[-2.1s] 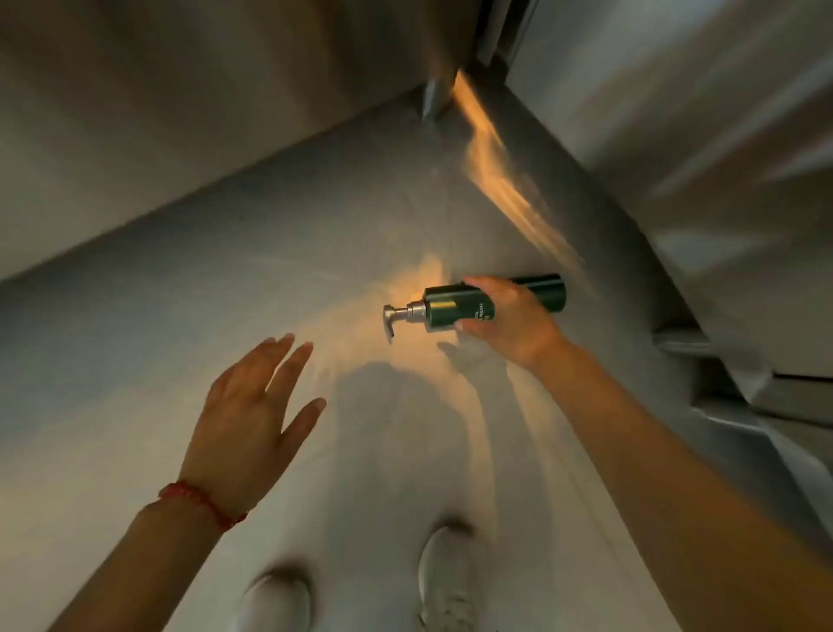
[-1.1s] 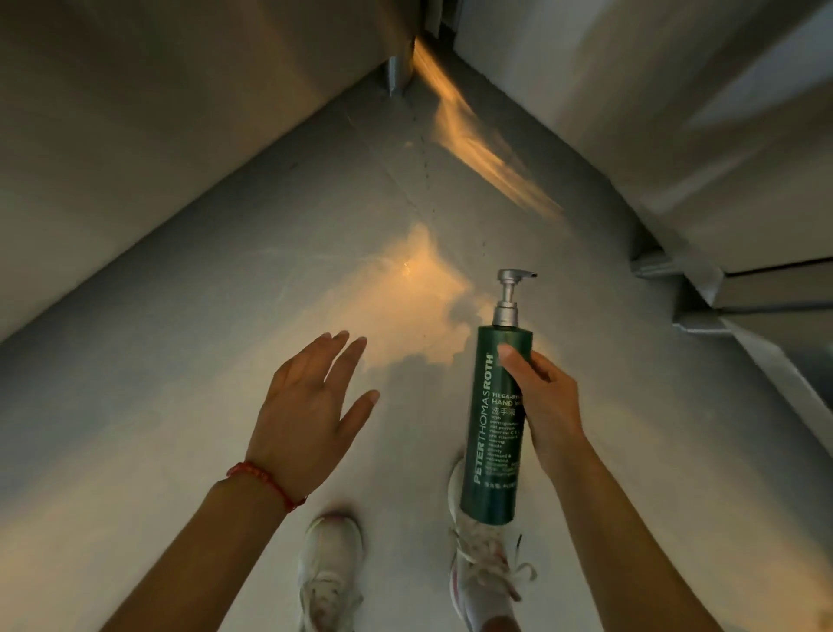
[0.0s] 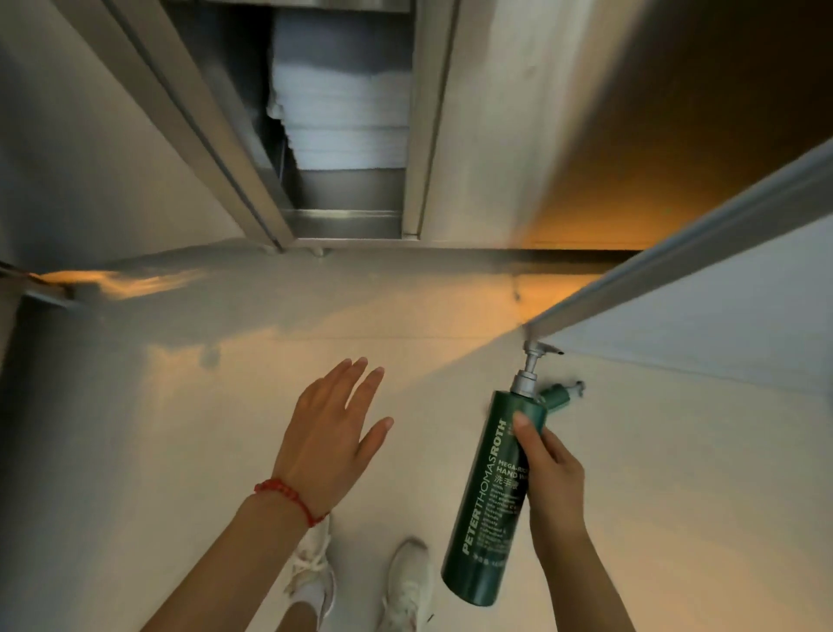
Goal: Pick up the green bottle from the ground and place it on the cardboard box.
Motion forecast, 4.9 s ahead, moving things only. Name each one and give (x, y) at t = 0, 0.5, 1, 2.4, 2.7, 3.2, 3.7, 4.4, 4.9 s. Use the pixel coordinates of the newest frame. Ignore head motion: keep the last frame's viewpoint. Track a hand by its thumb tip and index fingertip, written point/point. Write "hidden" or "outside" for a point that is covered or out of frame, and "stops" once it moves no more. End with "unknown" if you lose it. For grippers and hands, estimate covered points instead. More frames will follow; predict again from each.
green hand wash pump bottle: (496, 489) (664, 573) (655, 550) (786, 606) outside hidden hidden hidden hidden
green pump bottle with silver pump: (552, 399) (552, 399) (552, 399) (714, 494) outside hidden hidden hidden hidden
left hand: (393, 400)/(373, 386) (589, 448)/(569, 404) (591, 419)/(584, 396) (734, 474)/(735, 473) outside unknown
right hand: (509, 421)/(500, 427) (714, 524)/(687, 524) (691, 522)/(671, 525) outside/(793, 575) outside unknown

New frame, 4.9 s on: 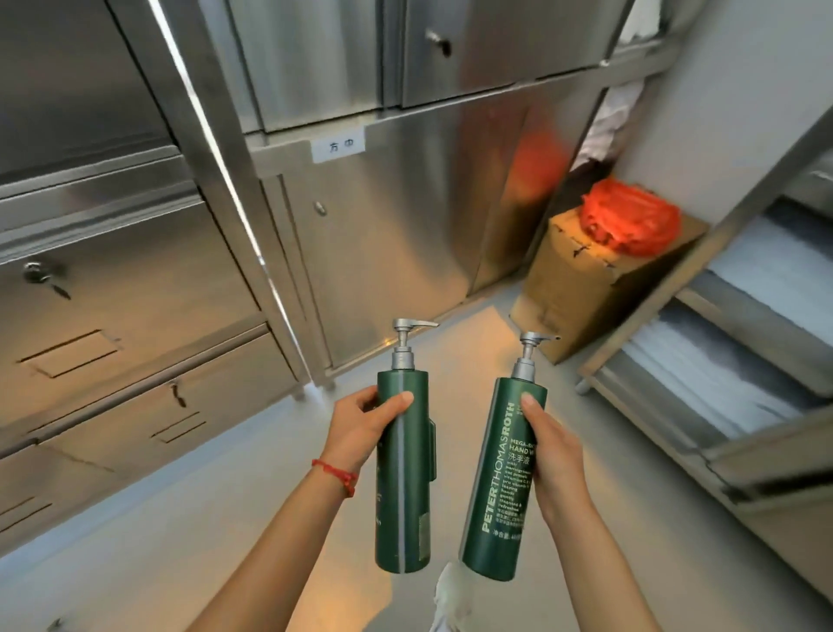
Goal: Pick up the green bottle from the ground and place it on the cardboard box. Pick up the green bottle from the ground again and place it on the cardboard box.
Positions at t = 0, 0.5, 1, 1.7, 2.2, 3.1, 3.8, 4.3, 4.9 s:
green hand wash pump bottle: (504, 472) (620, 340) (640, 220) (669, 184) (666, 195) (660, 206) (657, 202) stops
green pump bottle with silver pump: (404, 465) (541, 313) (582, 191) (628, 158) (639, 168) (633, 191) stops
left hand: (408, 393)/(404, 387) (557, 258)/(556, 256) (603, 151)/(602, 146) (646, 135)/(640, 128) (655, 158)/(655, 146) (640, 186)/(643, 174) (643, 178)/(642, 168) (629, 170)/(626, 161) (586, 166)/(574, 157)
right hand: (513, 400)/(506, 415) (649, 270)/(635, 284) (668, 157)/(654, 177) (688, 141)/(695, 146) (673, 167)/(694, 167) (655, 184)/(678, 183) (659, 184)/(679, 181) (662, 175)/(676, 175) (621, 167)/(628, 157)

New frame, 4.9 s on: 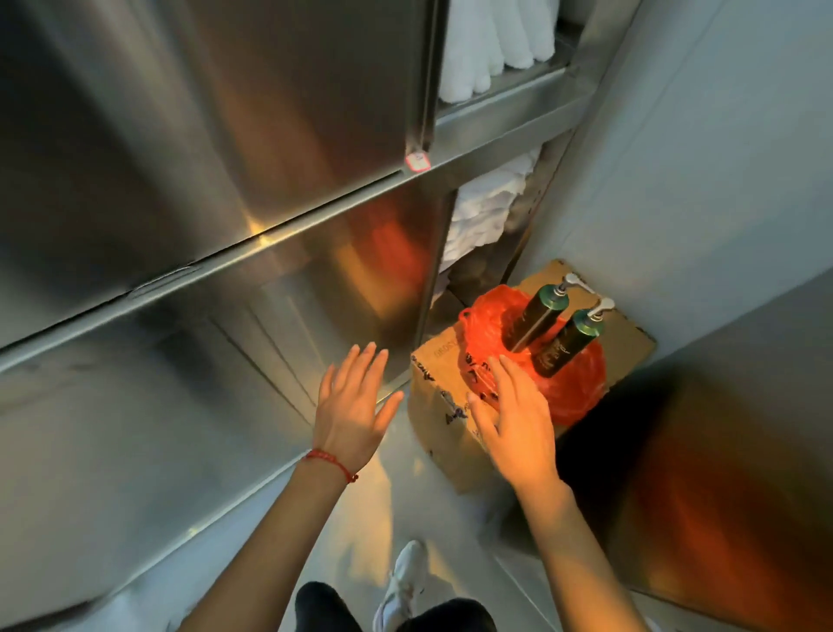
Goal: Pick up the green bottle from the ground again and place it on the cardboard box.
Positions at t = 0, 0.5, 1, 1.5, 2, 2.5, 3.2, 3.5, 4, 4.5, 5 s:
green body cleanser pump bottle: (217, 604) (217, 604) (217, 604) (217, 604) (217, 604) (210, 611) outside outside outside outside outside
left hand: (398, 392)/(383, 356) (167, 571)/(155, 525) outside outside outside outside outside outside outside unknown
right hand: (469, 393)/(489, 357) (262, 512)/(274, 454) outside outside outside outside/(183, 612) outside outside outside outside outside

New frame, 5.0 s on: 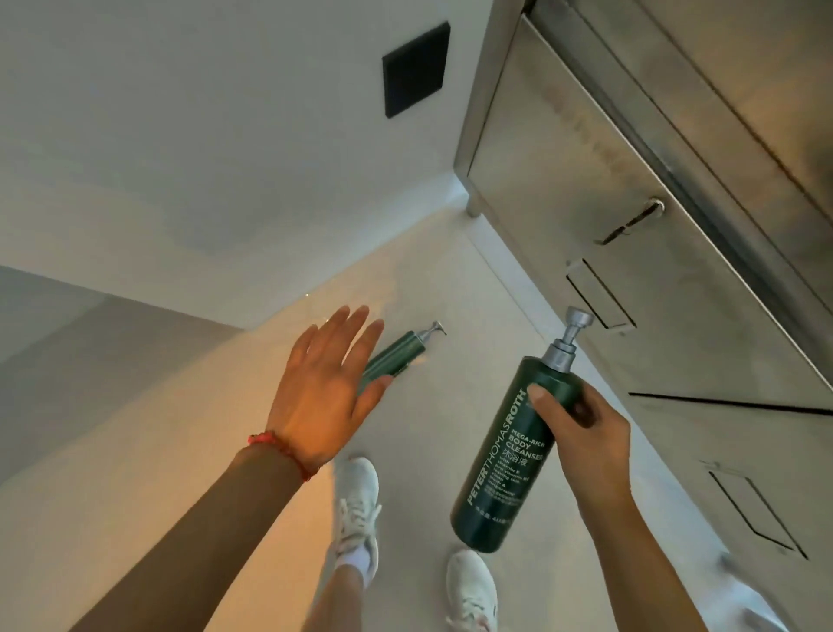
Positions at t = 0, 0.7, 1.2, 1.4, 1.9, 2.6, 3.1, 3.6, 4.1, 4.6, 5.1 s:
green body cleanser pump bottle: (515, 450) (470, 415) (465, 413) (473, 413) (568, 459) hidden hidden hidden hidden hidden hidden
green pump bottle with grey pump: (392, 358) (394, 363) (391, 373) (397, 383) (400, 384) hidden hidden hidden hidden hidden hidden
left hand: (392, 366)/(373, 329) (415, 343)/(404, 322) (422, 354)/(413, 342) (418, 352)/(416, 343) (436, 300)/(439, 265) unknown
right hand: (529, 392)/(543, 376) (477, 385)/(482, 376) (473, 383)/(477, 377) (482, 380)/(489, 371) (584, 357)/(594, 334) unknown

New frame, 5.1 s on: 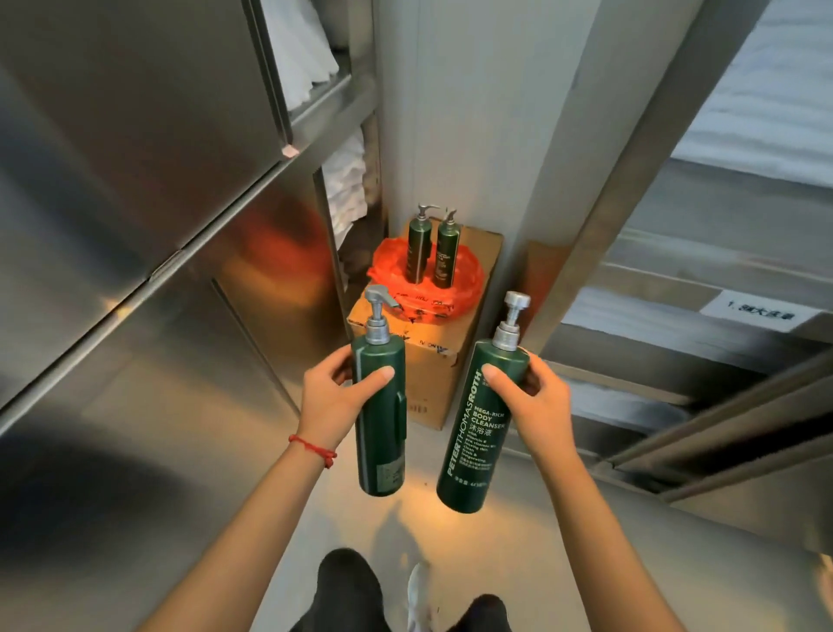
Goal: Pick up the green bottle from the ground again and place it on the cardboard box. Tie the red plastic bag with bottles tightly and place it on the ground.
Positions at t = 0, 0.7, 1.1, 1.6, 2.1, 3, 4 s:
green body cleanser pump bottle: (482, 422) (453, 234) (454, 223) (449, 236) (448, 249) (441, 244) (444, 278)
green pump bottle with grey pump: (380, 413) (398, 230) (407, 221) (413, 239) (417, 249) stops
left hand: (391, 370)/(381, 345) (407, 223)/(390, 201) (414, 224)/(400, 206) (422, 247)/(410, 231) (425, 258)/(416, 240) (425, 257)/(415, 240) (366, 271)/(370, 277)
right hand: (482, 370)/(494, 349) (452, 218)/(475, 204) (448, 221)/(472, 208) (436, 243)/(458, 229) (434, 257)/(455, 245) (434, 251)/(456, 242) (482, 288)/(480, 288)

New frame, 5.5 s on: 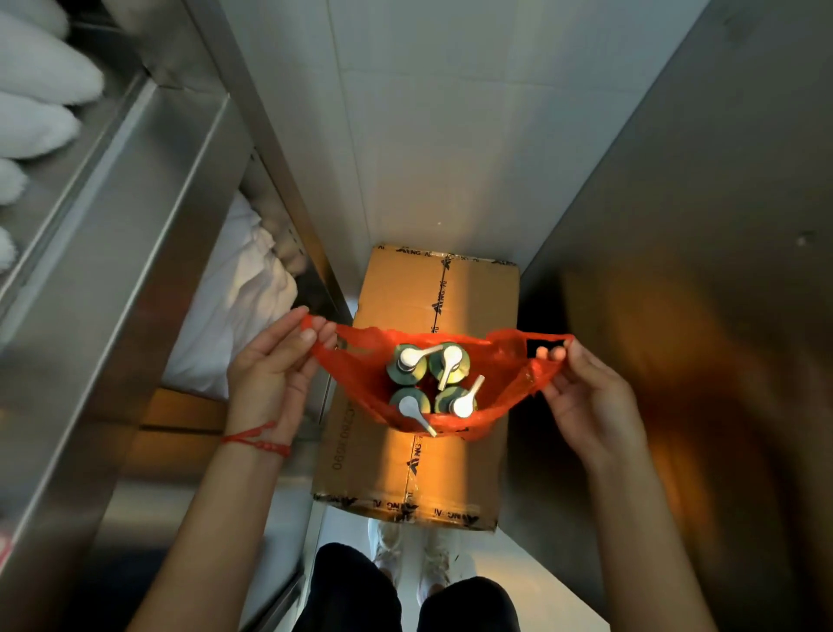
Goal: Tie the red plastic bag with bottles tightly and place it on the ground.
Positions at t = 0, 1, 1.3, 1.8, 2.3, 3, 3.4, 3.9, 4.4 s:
green pump bottle with silver pump: (406, 366) (397, 355) (399, 376) (413, 402) hidden hidden (412, 393) (404, 381) (406, 382)
green body cleanser pump bottle: (454, 404) (461, 392) (486, 387) (474, 382) (462, 382) (460, 373) hidden hidden hidden
green pump bottle with grey pump: (410, 405) (416, 396) (439, 403) (439, 429) (443, 434) (447, 420) (435, 410) (429, 398) (429, 398)
red plastic bag: (433, 386) (430, 392) (436, 386) (446, 413) (444, 419) (430, 391) (428, 376) (418, 368) (416, 371)
left hand: (315, 335)/(312, 307) (314, 340)/(317, 331) (320, 301)/(328, 292) (420, 342)/(419, 323) (443, 334)/(455, 320) (459, 321)/(473, 297) (450, 293)/(454, 311) (426, 284)/(432, 291) (430, 289)/(434, 291)
right hand: (566, 344)/(556, 342) (547, 325)/(542, 341) (579, 293)/(565, 318) (488, 330)/(479, 345) (465, 345)/(462, 345) (457, 299)/(462, 298) (461, 303)/(452, 295) (445, 313)/(443, 310) (413, 319)/(414, 308)

